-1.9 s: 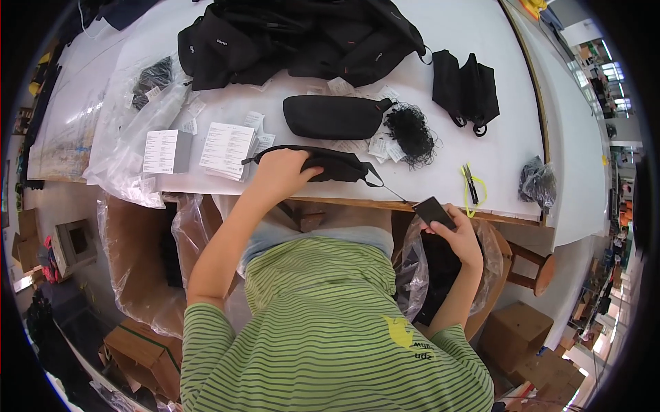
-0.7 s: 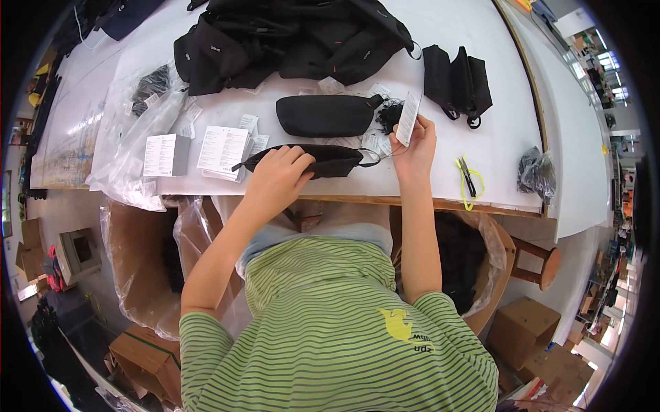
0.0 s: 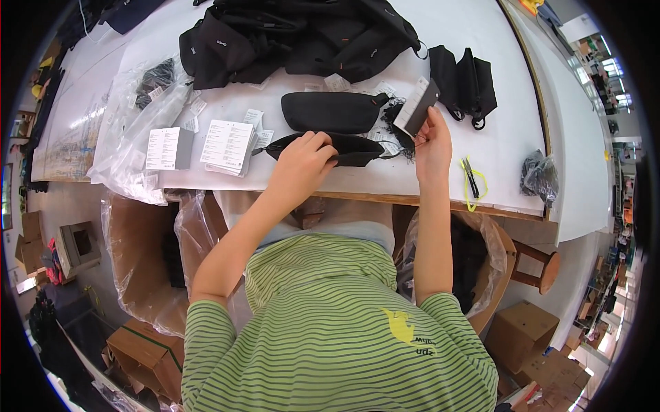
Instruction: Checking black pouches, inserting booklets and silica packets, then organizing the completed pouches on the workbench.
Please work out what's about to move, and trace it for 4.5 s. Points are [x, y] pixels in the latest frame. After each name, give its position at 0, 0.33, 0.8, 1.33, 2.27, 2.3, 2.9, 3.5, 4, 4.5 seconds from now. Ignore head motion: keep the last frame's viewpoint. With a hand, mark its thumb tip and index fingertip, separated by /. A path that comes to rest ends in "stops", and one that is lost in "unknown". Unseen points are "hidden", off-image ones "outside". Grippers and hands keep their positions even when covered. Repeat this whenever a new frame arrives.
black zippered pouch: [338, 150] [333, 147] [330, 149] [315, 149] [325, 151] [325, 151] [328, 151] [320, 146] [298, 137] [293, 142]
black and white booklet tag: [417, 108] [330, 129] hidden hidden hidden hidden hidden hidden hidden hidden
left hand: [332, 163]/[331, 156] [336, 164]/[334, 149] [327, 159]/[327, 143] [268, 100]/[256, 99] [313, 122]/[310, 118] [317, 129]/[314, 124] [320, 166]/[318, 151] [313, 160]/[300, 134] [307, 147]/[302, 137] [290, 143]/[292, 136]
right hand: [435, 109]/[424, 107] [352, 135]/[353, 130] [345, 150]/[348, 140] [347, 153]/[353, 146] [347, 147]/[354, 141] [346, 147]/[353, 141] [343, 164]/[347, 155] [342, 154]/[351, 144] [373, 157]/[366, 151] [375, 171]/[364, 173]

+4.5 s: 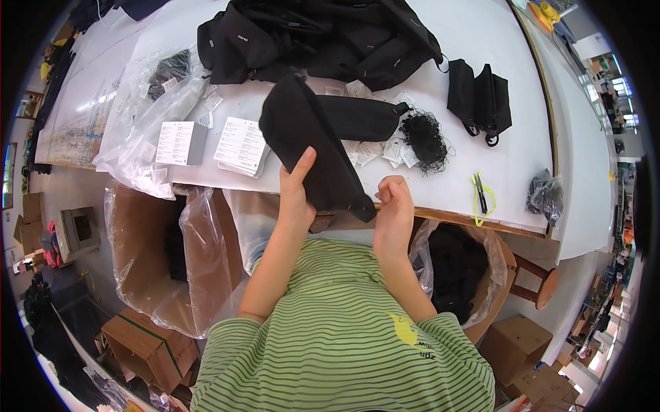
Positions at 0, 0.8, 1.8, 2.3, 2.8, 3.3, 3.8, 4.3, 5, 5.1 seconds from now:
black zippered pouch: [312, 147] [354, 182] [320, 151] [315, 157] [344, 183] [306, 159] [302, 158] [334, 161] [394, 164] [399, 156]
left hand: [310, 148]/[310, 140] [353, 176]/[357, 175] [314, 133]/[326, 142] [309, 140]/[322, 145] [343, 167]/[346, 160] [294, 144]/[312, 156] [286, 143]/[306, 147] [300, 163]/[310, 148] [294, 181]/[298, 167] [313, 185]/[303, 159]
right hand: [393, 183]/[381, 184] [384, 145]/[391, 140] [337, 215]/[339, 206] [341, 204]/[347, 195] [372, 153]/[381, 146] [329, 225]/[334, 217] [347, 200]/[349, 185] [359, 197]/[362, 179] [438, 182]/[440, 167] [440, 180]/[442, 167]

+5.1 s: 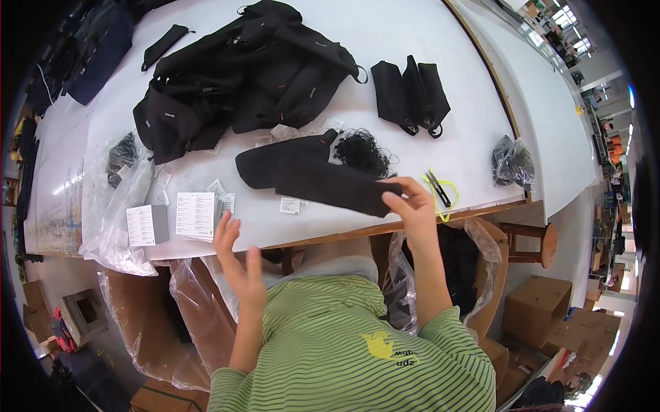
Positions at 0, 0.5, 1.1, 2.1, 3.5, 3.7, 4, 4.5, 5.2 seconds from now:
black zippered pouch: [335, 186] [308, 189] [296, 196] [277, 216] [295, 240] [294, 240] [293, 240] [296, 241] [302, 244]
left hand: [259, 240]/[245, 217] [307, 241]/[272, 198] [237, 201]/[199, 175] [239, 204]/[236, 188] [259, 227]/[254, 215] unknown
right hand: [383, 196]/[382, 182] [362, 199]/[351, 191] [349, 206]/[341, 199] [327, 252]/[311, 245] [439, 111]/[443, 110] [438, 111]/[441, 109] [437, 110]/[441, 109] [436, 108]/[440, 107] [396, 156]/[399, 138]

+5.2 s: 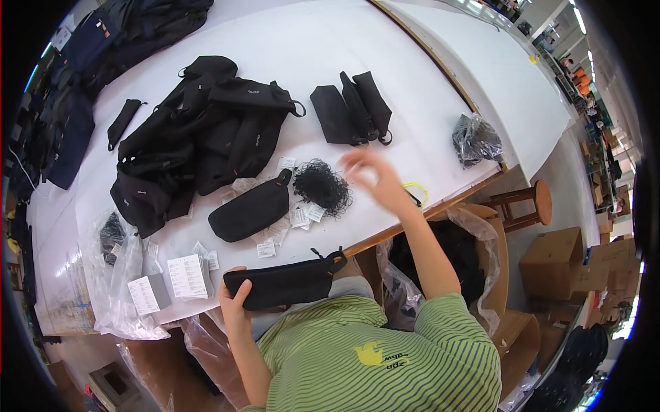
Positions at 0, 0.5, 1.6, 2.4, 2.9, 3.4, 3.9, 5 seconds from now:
black zippered pouch: [284, 283] [393, 76] [378, 99] stops
thin black tag string: hidden hidden hidden hidden hidden hidden [336, 170] [340, 237]
left hand: [248, 280]/[239, 269] [262, 277]/[271, 262] [263, 287]/[274, 281] unknown
right hand: [346, 179]/[344, 162] [416, 109]/[421, 96] [392, 118]/[401, 107] [384, 116]/[394, 108] [363, 155]/[368, 139] [355, 173]/[362, 171] [349, 163]/[351, 163] [355, 225]/[357, 221]

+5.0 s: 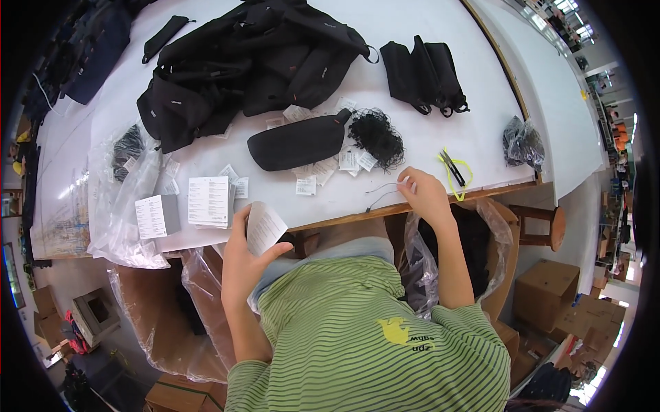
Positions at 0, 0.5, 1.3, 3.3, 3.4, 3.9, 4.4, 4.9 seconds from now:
black zippered pouch: [297, 142] [297, 142] [297, 142] [297, 142] [297, 142] [297, 142] [285, 145] [276, 165]
black and white booklet tag: [264, 228] [278, 232] [302, 233] [315, 261] [317, 271] [321, 257] [371, 237] [352, 206]
thin black tag string: [382, 194] [371, 205] [323, 225] [325, 244] [327, 254] [351, 224] [376, 193] [365, 195]
left hand: [290, 244]/[251, 208] [295, 242]/[277, 215] [310, 237]/[300, 216] [306, 251]/[311, 245] [315, 249]/[320, 249] [327, 240]/[324, 241] [344, 125]/[335, 119] [322, 182]/[320, 170]
right hand: [400, 186]/[403, 182] [375, 196]/[378, 191] [334, 227]/[338, 223] [329, 246]/[334, 242] [330, 258]/[335, 253] [334, 248]/[340, 241] [378, 200]/[374, 205] [367, 204]/[365, 207]

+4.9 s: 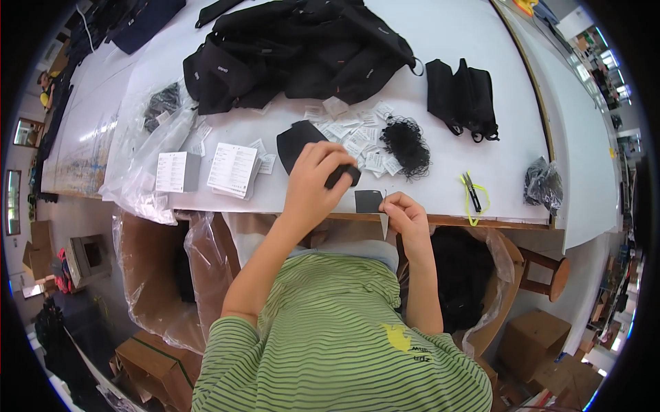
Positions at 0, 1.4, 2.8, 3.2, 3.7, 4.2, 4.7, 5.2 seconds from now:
black zippered pouch: [307, 147] [287, 188] [290, 180] [323, 181] [313, 173] [321, 171] [321, 170] [321, 166]
black and white booklet tag: [370, 203] [313, 230] [323, 223] [382, 193] [378, 212] [386, 212] [383, 204] [450, 192]
thin black tag string: [385, 196] [308, 233] [325, 221] [382, 212] [398, 197] [398, 187] [404, 180] [409, 174]
left hand: [347, 173]/[348, 161] [282, 230]/[282, 226] [314, 219]/[316, 214] [310, 173]/[332, 164] [301, 180]/[303, 170] [311, 177]/[310, 167] [310, 175]/[309, 168] [308, 174]/[306, 163]
right hand: [385, 204]/[382, 208] [333, 232]/[331, 225] [332, 223]/[331, 219] [397, 212]/[395, 210] [421, 194]/[419, 193] [404, 202]/[415, 181] [365, 212]/[383, 188] [438, 198]/[443, 193]

